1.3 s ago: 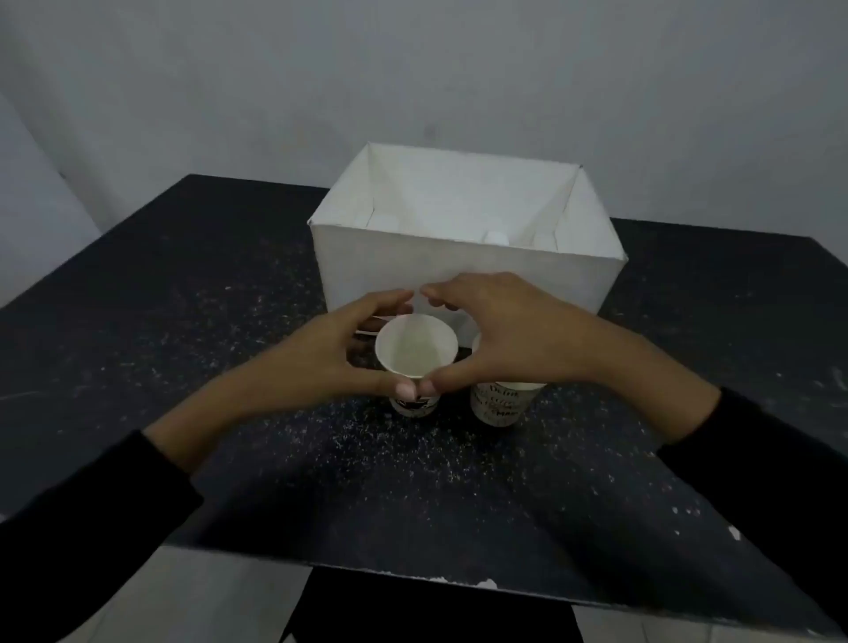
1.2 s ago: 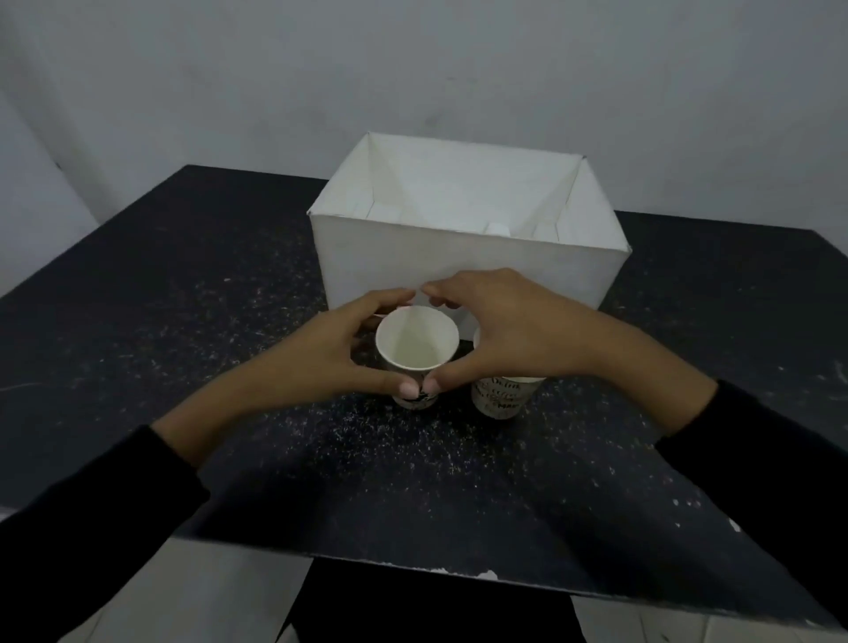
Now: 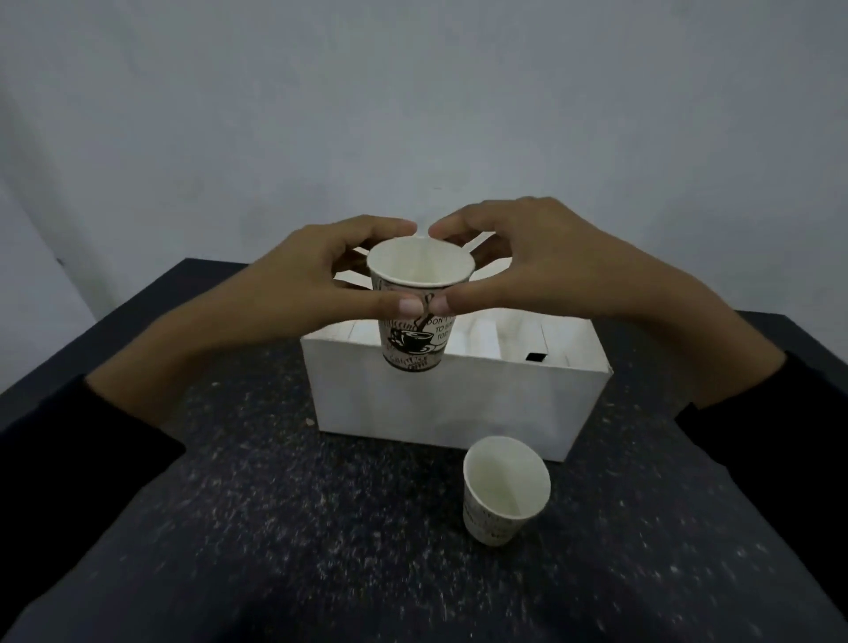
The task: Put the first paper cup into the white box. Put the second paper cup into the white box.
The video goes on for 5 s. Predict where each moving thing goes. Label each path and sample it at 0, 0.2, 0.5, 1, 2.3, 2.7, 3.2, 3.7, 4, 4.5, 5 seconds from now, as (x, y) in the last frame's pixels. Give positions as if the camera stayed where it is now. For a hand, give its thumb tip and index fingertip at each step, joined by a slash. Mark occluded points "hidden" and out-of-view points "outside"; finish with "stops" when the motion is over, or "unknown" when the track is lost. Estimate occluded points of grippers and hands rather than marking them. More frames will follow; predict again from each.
paper cup with coffee print: (419, 302) (422, 266) (418, 275) (407, 311) (412, 320) stops
paper cup with lettering: (502, 491) (502, 491) (502, 491) (502, 491) (502, 491) (502, 491) (498, 483) (506, 468) (516, 411) (511, 290) (471, 304)
left hand: (425, 306)/(425, 222) (423, 269)/(425, 199) (418, 286)/(418, 236) (400, 326)/(405, 283) (477, 327)/(479, 264) (508, 464)/(495, 372) (500, 534)/(497, 434) (514, 515)/(511, 423) (535, 449)/(522, 353) (528, 289)/(525, 230) (471, 305)/(472, 258)
right hand: (425, 304)/(414, 242) (424, 266)/(420, 208) (420, 280)/(421, 244) (408, 321)/(411, 288) (477, 330)/(472, 266) (521, 470)/(520, 370) (510, 538)/(507, 434) (518, 513)/(509, 425) (536, 452)/(524, 359) (527, 298)/(519, 234) (478, 306)/(474, 262)

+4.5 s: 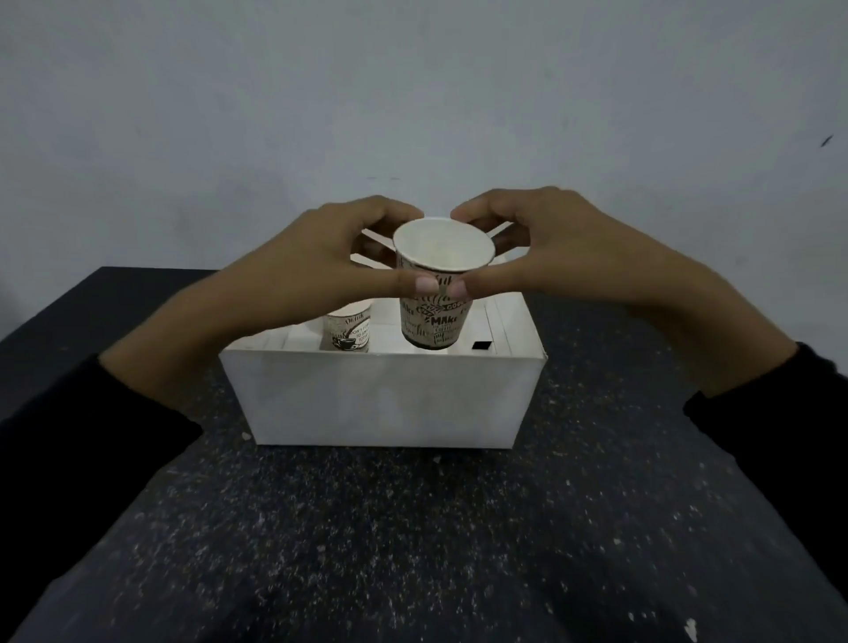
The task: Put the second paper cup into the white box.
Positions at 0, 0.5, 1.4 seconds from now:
paper cup with lettering: (440, 281) (411, 295) (400, 324)
left hand: (441, 280)/(443, 218) (406, 298)/(406, 249) (393, 332)/(392, 279)
right hand: (446, 289)/(439, 222) (413, 299)/(408, 252) (405, 329)/(396, 278)

